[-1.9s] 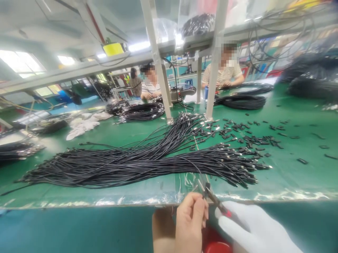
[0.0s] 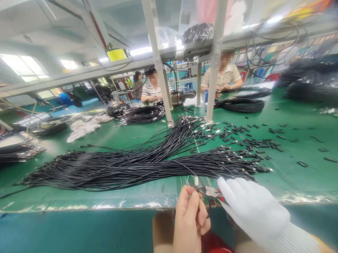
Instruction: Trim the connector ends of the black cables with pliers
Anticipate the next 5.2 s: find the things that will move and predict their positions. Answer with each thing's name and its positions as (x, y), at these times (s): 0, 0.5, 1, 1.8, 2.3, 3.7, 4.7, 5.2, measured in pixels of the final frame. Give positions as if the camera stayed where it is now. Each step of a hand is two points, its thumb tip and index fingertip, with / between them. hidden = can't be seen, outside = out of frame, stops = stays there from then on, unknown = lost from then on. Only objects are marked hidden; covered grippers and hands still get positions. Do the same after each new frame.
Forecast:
red-handled cutting pliers: (217, 195) (251, 153) (245, 152) (216, 198) (215, 200) (221, 208) (223, 192) (234, 206)
black cable with connector: (192, 173) (189, 177) (192, 175) (191, 176) (192, 176) (200, 177) stops
left hand: (198, 187)/(197, 197) (186, 198)/(188, 207) (195, 194)/(201, 201) (198, 194)/(206, 209) (198, 199)/(206, 212) (202, 202)/(209, 205) (203, 204)/(213, 220) (210, 214)/(218, 217)
right hand: (225, 191)/(221, 183) (239, 159)/(249, 180) (243, 155)/(252, 160) (223, 196)/(219, 180) (225, 197)/(218, 184) (226, 208)/(225, 193) (217, 197)/(214, 201) (226, 214)/(221, 216)

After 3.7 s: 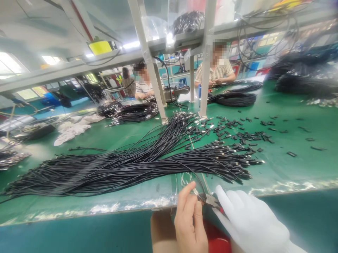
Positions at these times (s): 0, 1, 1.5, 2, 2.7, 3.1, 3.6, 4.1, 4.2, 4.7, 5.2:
red-handled cutting pliers: (215, 204) (217, 188) (228, 201) (231, 206) (235, 212) (230, 204) (229, 209) (235, 209) (234, 211) (233, 200) (233, 209)
black cable with connector: (194, 175) (193, 174) (193, 175) (186, 172) (190, 175) (188, 174) (187, 171) stops
left hand: (197, 200)/(204, 202) (197, 202)/(207, 217) (205, 212)/(213, 214) (200, 221)/(206, 217) (211, 221)/(216, 224) (207, 221)/(215, 229) unknown
right hand: (221, 203)/(219, 188) (211, 193)/(209, 197) (220, 210)/(216, 213) unknown

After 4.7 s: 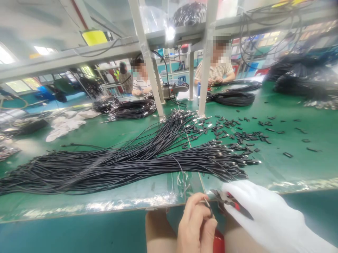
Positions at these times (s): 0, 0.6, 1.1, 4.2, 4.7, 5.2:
red-handled cutting pliers: (228, 200) (228, 210) (225, 209) hidden hidden hidden
black cable with connector: (182, 171) (181, 170) (181, 169) (186, 125) hidden hidden
left hand: (209, 219)/(213, 224) (209, 221)/(212, 218) (208, 218)/(210, 220) (189, 125)/(187, 127) (177, 153)/(174, 154) (177, 153)/(174, 155)
right hand: (228, 203)/(221, 196) (239, 205)/(230, 197) (240, 200)/(230, 193) unknown

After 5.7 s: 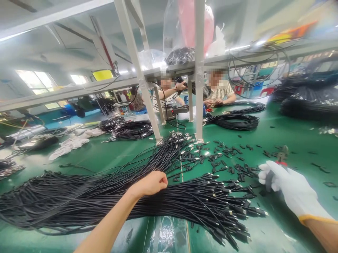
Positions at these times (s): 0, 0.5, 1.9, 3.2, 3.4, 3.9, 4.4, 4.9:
red-handled cutting pliers: (281, 159) (281, 159) hidden hidden (265, 224) outside (226, 251) (223, 249)
black cable with connector: hidden hidden hidden (177, 212) (170, 210) (162, 212) (159, 209) (157, 209)
left hand: (167, 185)/(164, 186) (170, 187)/(165, 188) (191, 217)/(196, 203) (203, 251)/(199, 239) (201, 250)/(197, 240) outside/(193, 244) outside/(191, 245) outside/(188, 243)

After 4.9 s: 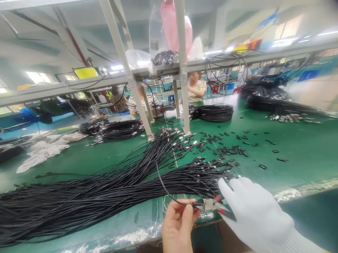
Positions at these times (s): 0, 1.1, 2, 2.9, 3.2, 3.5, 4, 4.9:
red-handled cutting pliers: (213, 205) (211, 206) (215, 204) (211, 213) (210, 212) (209, 211) (210, 204) (203, 209)
black cable with connector: (162, 183) (158, 188) (163, 184) (172, 186) (172, 186) (169, 186) (155, 183) (156, 182)
left hand: (192, 203)/(189, 203) (192, 201)/(189, 203) (189, 204)/(185, 203) (197, 217)/(192, 216) (195, 215)/(191, 216) (193, 214)/(187, 215) (177, 206)/(176, 207) (180, 204)/(177, 207)
right hand: (223, 199)/(220, 181) (221, 207)/(230, 207) (224, 197)/(220, 178) (221, 208)/(215, 184) (230, 195)/(225, 198) (229, 195)/(227, 202) (219, 205)/(219, 196) (213, 206)/(214, 199)

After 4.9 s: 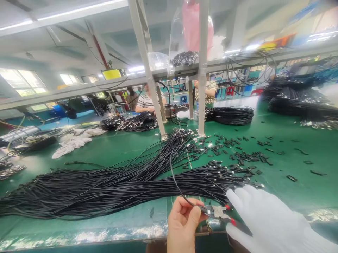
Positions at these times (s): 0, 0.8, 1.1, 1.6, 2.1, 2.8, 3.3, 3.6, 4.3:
red-handled cutting pliers: (222, 213) (217, 211) (215, 210) (214, 209) (215, 210) (220, 213) (215, 207) (212, 206) (219, 219)
black cable with connector: (174, 179) (172, 176) (170, 179) (171, 179) (169, 180) (169, 182) (157, 190) (157, 187) (164, 183)
left hand: (201, 204)/(195, 207) (197, 203)/(199, 203) (193, 202)/(196, 203) (193, 199)/(194, 202) (193, 199)/(194, 204) (200, 209)/(199, 208) (192, 206)/(199, 200) (192, 205)/(196, 197) (189, 203)/(193, 204)
right hand: (235, 211)/(235, 204) (230, 213)/(229, 206) (226, 211)/(228, 202) (221, 210)/(232, 211) (224, 207)/(230, 208) (230, 213)/(236, 214) (225, 209)/(230, 205) (225, 205)/(230, 205) (233, 218)/(237, 222)

